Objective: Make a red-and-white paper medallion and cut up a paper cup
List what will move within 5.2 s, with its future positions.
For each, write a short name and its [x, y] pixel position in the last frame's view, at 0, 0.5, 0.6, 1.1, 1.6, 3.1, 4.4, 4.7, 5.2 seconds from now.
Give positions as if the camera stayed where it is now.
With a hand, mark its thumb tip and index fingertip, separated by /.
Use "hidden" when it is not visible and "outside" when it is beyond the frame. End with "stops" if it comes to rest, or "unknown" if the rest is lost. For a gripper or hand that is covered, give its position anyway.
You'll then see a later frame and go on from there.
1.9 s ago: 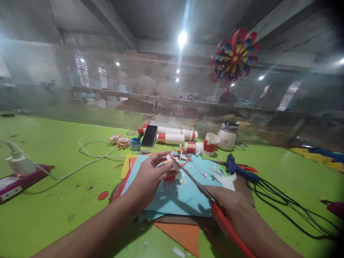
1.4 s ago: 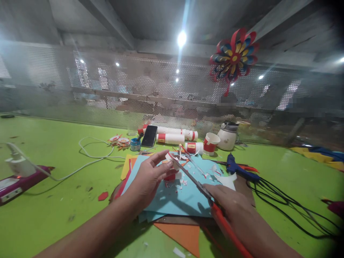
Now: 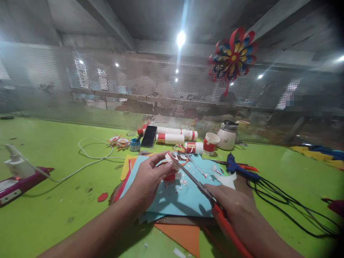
right hand: [208, 204]/[207, 205] [211, 202]/[205, 205] [214, 199]/[204, 196] [209, 201]/[200, 194] [213, 201]/[202, 194] [216, 201]/[203, 191] [215, 200]/[203, 192] [216, 201]/[203, 190] [218, 200]/[205, 191]

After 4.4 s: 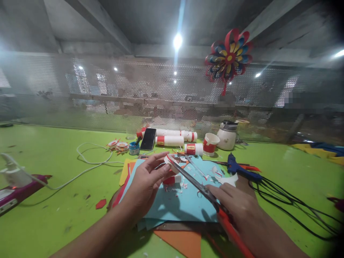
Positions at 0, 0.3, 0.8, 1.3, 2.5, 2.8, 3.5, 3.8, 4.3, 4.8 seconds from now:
large red-and-yellow-handled scissors: [213, 200] [212, 200] [213, 201] [213, 201] [213, 201] [214, 202] [215, 201] [213, 200] [212, 200] [218, 193]
right hand: [216, 204]/[204, 195] [217, 205]/[204, 193] [219, 204]/[205, 195] [221, 203]/[206, 195] [218, 204]/[205, 197] [217, 206]/[205, 199] [211, 208]/[205, 210] [212, 210]/[205, 209] [214, 212]/[204, 203] [220, 195]/[206, 189]

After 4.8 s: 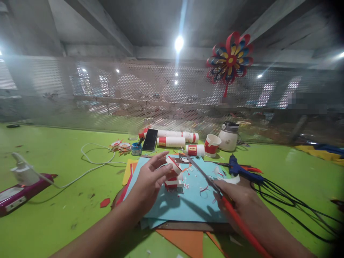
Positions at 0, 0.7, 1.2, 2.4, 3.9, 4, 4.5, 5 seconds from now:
large red-and-yellow-handled scissors: [219, 193] [214, 186] [211, 187] [202, 200] stops
round white paper cup base: [173, 165] [165, 165] [156, 160] [148, 160] [159, 171] [159, 170] [160, 168] [169, 169]
cut red-and-white paper cup body: [174, 181] [174, 181] [174, 181] [174, 181] [191, 140] [190, 140] [192, 143] [192, 143]
left hand: [172, 164]/[170, 153] [162, 157]/[168, 156] [154, 155]/[159, 151] [145, 154]/[151, 151] [159, 160]/[162, 160] [159, 160]/[163, 160] [169, 175]/[169, 161] [168, 170]/[175, 164]
right hand: [221, 196]/[207, 189] [209, 187]/[210, 179] [207, 194]/[207, 180] [206, 209]/[204, 194] [194, 141]/[195, 137] [193, 141]/[195, 137] [199, 166]/[196, 169] [204, 173]/[201, 178]

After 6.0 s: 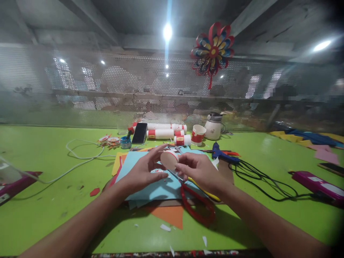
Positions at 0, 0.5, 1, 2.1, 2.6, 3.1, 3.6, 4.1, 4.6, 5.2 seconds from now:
large red-and-yellow-handled scissors: [185, 183] [185, 183] [185, 183] [185, 183] [185, 183] [185, 180] [187, 180] [196, 161] [176, 149] [177, 170]
round white paper cup base: [169, 161] [170, 154] [168, 158] [161, 160] [154, 156] [147, 150] [149, 154] [149, 156] [158, 170] [165, 172]
left hand: [169, 175]/[169, 146] [163, 168]/[164, 144] [171, 170]/[169, 146] [157, 158]/[167, 157] [149, 152]/[161, 154] [142, 144]/[151, 147] [148, 149]/[154, 149] [149, 151]/[155, 152] [160, 160]/[166, 166] [167, 161]/[173, 169]
right hand: [176, 166]/[176, 169] [179, 163]/[177, 163] [173, 163]/[175, 167] [182, 160]/[181, 165] [183, 167]/[182, 168] [198, 192]/[191, 178] [196, 199]/[192, 177] [199, 176]/[191, 155] [165, 162]/[165, 154] [164, 178]/[164, 162]

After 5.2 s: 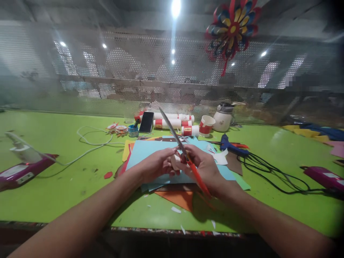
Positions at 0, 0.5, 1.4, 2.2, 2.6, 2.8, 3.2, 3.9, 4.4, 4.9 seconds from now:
large red-and-yellow-handled scissors: [188, 159] [193, 149] [211, 158] [205, 158] [203, 159] [196, 161] [194, 163] [195, 165] stops
round white paper cup base: [176, 161] [181, 154] [164, 136] [161, 137] [165, 139] [164, 137] [165, 139] [167, 145] [165, 141] [165, 142]
left hand: [179, 150]/[184, 158] [185, 167]/[189, 145] [167, 143]/[170, 130] [159, 132]/[161, 129] [170, 143]/[167, 130] [170, 145]/[166, 129] [172, 147]/[165, 130] [167, 137]/[169, 135] [167, 140]/[165, 134] [170, 143]/[165, 134]
right hand: [176, 166]/[176, 150] [179, 160]/[182, 143] [205, 169]/[202, 162] [197, 160]/[199, 156] [196, 161]/[197, 154] [195, 168]/[193, 158] [195, 169]/[192, 159] [200, 169]/[196, 160] [200, 169]/[197, 162] [199, 171]/[196, 164]

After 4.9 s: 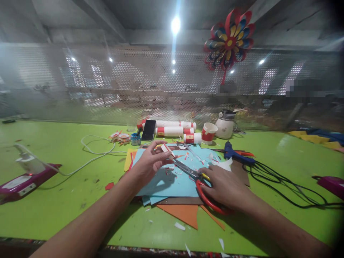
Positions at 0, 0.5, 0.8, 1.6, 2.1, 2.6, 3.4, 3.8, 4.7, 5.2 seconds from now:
round white paper cup base: [167, 151] [167, 149] [168, 149] [169, 151] [166, 155] [170, 155] [170, 158] [173, 161] [173, 162] [169, 156]
left hand: [172, 153]/[166, 143] [173, 151]/[165, 141] [176, 154]/[167, 143] [176, 157]/[173, 145] [174, 153]/[171, 151] [174, 151]/[174, 147] [172, 151]/[175, 149] [172, 153]/[176, 151] [176, 157]/[178, 152] [178, 161]/[173, 148]
right hand: [203, 182]/[199, 174] [202, 182]/[200, 175] [202, 182]/[199, 175] [203, 181]/[199, 171] [179, 168]/[177, 163] [174, 164]/[175, 167] [178, 166]/[172, 161] [178, 165]/[175, 163] [180, 162]/[181, 167] [180, 162]/[180, 164]

